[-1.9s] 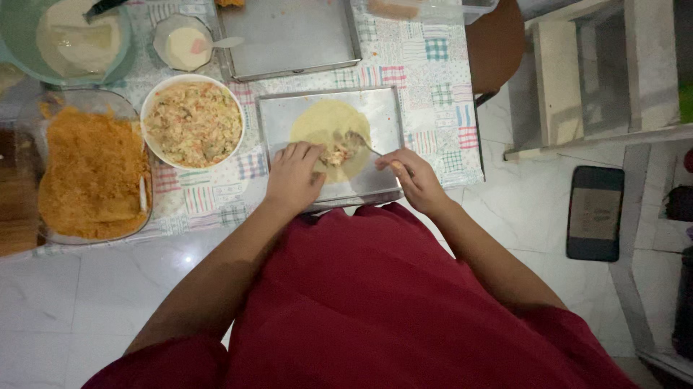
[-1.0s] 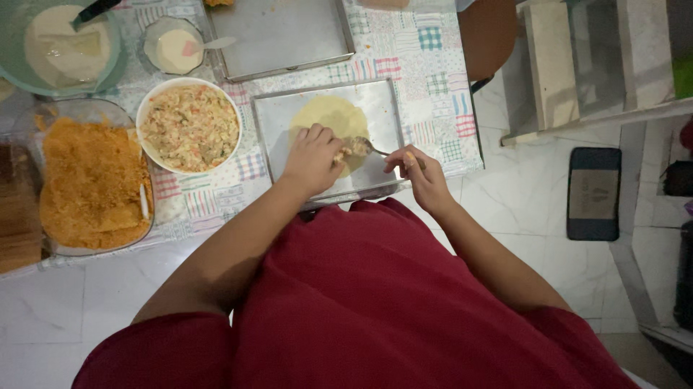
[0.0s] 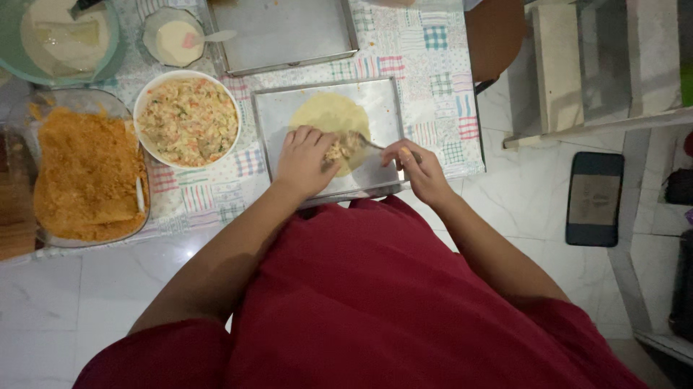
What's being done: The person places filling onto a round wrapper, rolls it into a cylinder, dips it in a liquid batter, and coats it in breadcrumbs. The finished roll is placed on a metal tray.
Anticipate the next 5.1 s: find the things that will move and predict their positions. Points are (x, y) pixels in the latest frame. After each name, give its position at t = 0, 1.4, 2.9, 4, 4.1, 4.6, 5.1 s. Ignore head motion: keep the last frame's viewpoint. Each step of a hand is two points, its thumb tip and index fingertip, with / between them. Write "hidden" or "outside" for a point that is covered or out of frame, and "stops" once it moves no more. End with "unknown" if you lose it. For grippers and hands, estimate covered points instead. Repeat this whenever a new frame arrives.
metal spoon: (376, 146) (367, 103) (244, 94) (338, 144) (339, 137) (353, 129) (352, 144)
left hand: (336, 165)/(335, 139) (295, 163)/(296, 144) (159, 145)/(150, 118) (306, 177)/(311, 151) (304, 176)/(309, 148) (313, 157)/(309, 140) (312, 151)/(311, 142)
right hand: (401, 149)/(385, 159) (413, 89)/(387, 106) (297, 79)/(271, 96) (356, 152)/(347, 149) (360, 143)/(348, 142) (377, 134)/(363, 136) (365, 163)/(361, 156)

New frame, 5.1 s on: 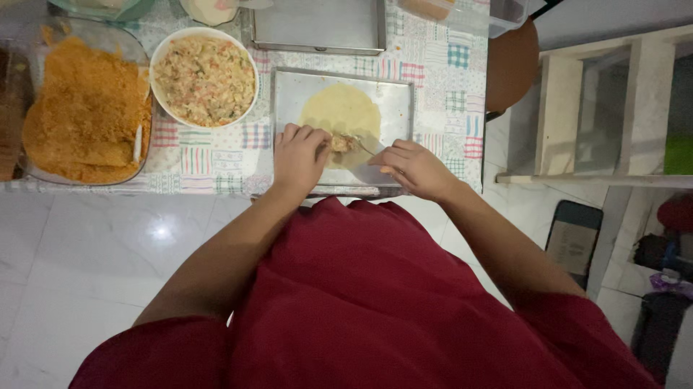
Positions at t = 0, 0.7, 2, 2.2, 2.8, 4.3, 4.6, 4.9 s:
metal spoon: (369, 150) (361, 141) (379, 146) (380, 148) (380, 137) (377, 153) (378, 146) (378, 145)
left hand: (328, 149)/(328, 140) (327, 151)/(328, 137) (333, 148)/(338, 126) (335, 148)/(337, 128) (332, 153)/(332, 131) (323, 146)/(333, 128) (319, 143)/(330, 126) (317, 139)/(324, 124)
right hand: (379, 171)/(375, 164) (376, 150)/(366, 146) (396, 155)/(385, 156) (401, 155)/(387, 159) (403, 148)/(386, 149) (412, 150)/(389, 159) (408, 148)/(388, 156) (401, 154)/(383, 159)

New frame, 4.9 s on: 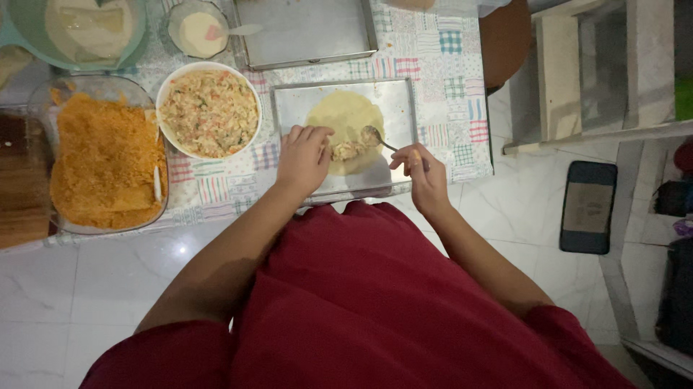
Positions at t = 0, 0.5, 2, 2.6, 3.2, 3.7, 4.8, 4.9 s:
metal spoon: (389, 147) (384, 149) (314, 82) stops
left hand: (327, 150)/(331, 134) (336, 146)/(334, 134) (321, 182)/(330, 174) (329, 182)/(332, 173) (330, 175)/(328, 168) (319, 179)/(319, 167) (407, 321)/(381, 306) (416, 324)/(389, 303)
right hand: (413, 150)/(395, 158) (415, 142)/(395, 154) (363, 185)/(359, 176) (354, 177)/(354, 170) (357, 174)/(359, 168) (393, 150)/(393, 145) (402, 219)/(371, 247) (411, 229)/(382, 259)

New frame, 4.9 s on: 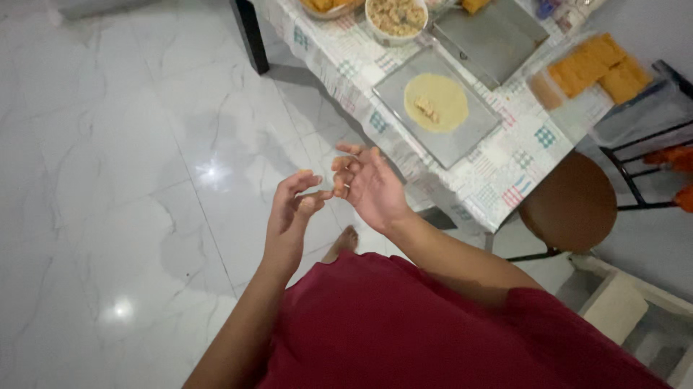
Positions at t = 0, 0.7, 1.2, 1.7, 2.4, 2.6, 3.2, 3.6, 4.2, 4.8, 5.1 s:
metal spoon: (422, 27) (422, 27) (422, 27) (422, 27) (422, 27) (422, 27) (422, 27) (422, 27) (422, 27) outside outside
left hand: (309, 199)/(310, 176) (310, 229)/(319, 213) (327, 206)/(335, 191) (432, 168)/(429, 147) (405, 14)/(402, 6) outside outside outside outside outside outside
right hand: (378, 148)/(340, 148) (418, 193)/(417, 161) (457, 142)/(465, 122) (511, 118)/(484, 103) (462, 3)/outside outside outside outside (438, 27)/(441, 25) outside outside

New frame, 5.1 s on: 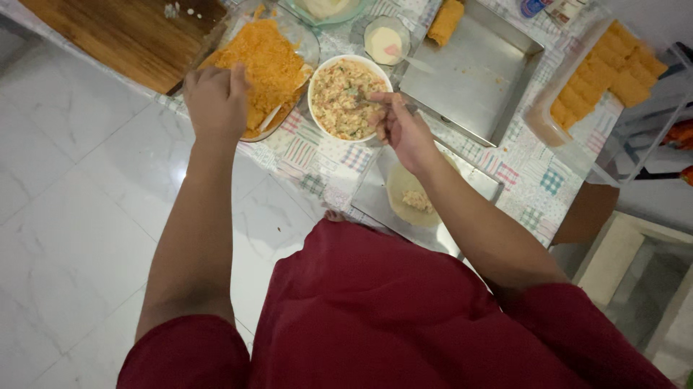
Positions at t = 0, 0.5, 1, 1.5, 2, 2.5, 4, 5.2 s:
metal spoon: (381, 102) (376, 101) (378, 99) (399, 104) (393, 108) (376, 99) stops
left hand: (241, 71)/(246, 88) (222, 95)/(214, 91) (221, 85)/(222, 85) (221, 91)/(227, 64) (225, 94)/(222, 79) (215, 105)/(214, 80) (378, 167)/(379, 140) (206, 32)/(213, 13)
right hand: (397, 96)/(374, 98) (398, 93)/(373, 97) (405, 94)/(375, 98) (439, 100)/(406, 101) (430, 104)/(398, 104) (408, 100)/(392, 94) (394, 152)/(392, 142) (249, 62)/(242, 46)

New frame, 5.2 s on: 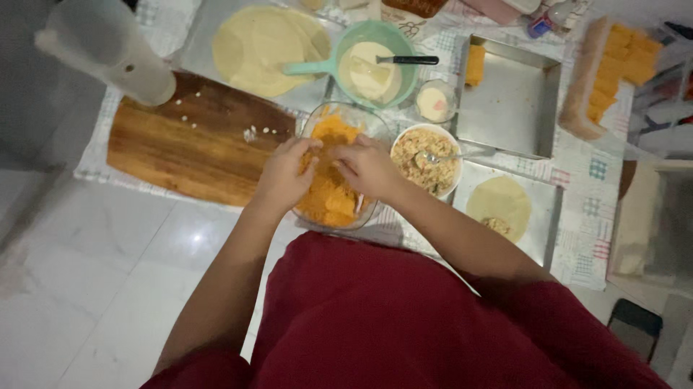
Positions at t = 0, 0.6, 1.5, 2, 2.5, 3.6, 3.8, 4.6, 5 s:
pale filled roll: hidden (367, 83) (361, 90) (363, 92) (367, 101) (364, 103) (346, 143) (348, 165) (348, 165)
left hand: (314, 161)/(318, 145) (318, 141)/(323, 126) (327, 153)/(336, 137) (316, 153)/(322, 140) (314, 151)/(322, 138) (312, 154)/(320, 138) (310, 155)/(317, 138) (335, 140)/(345, 124) (327, 157)/(332, 147)
right hand: (342, 169)/(332, 158) (369, 145)/(360, 134) (367, 101)/(355, 89) (362, 99)/(356, 89) (350, 97)/(351, 91) (363, 103)/(359, 87) (343, 146)/(333, 136) (364, 156)/(356, 133) (364, 149)/(356, 143)

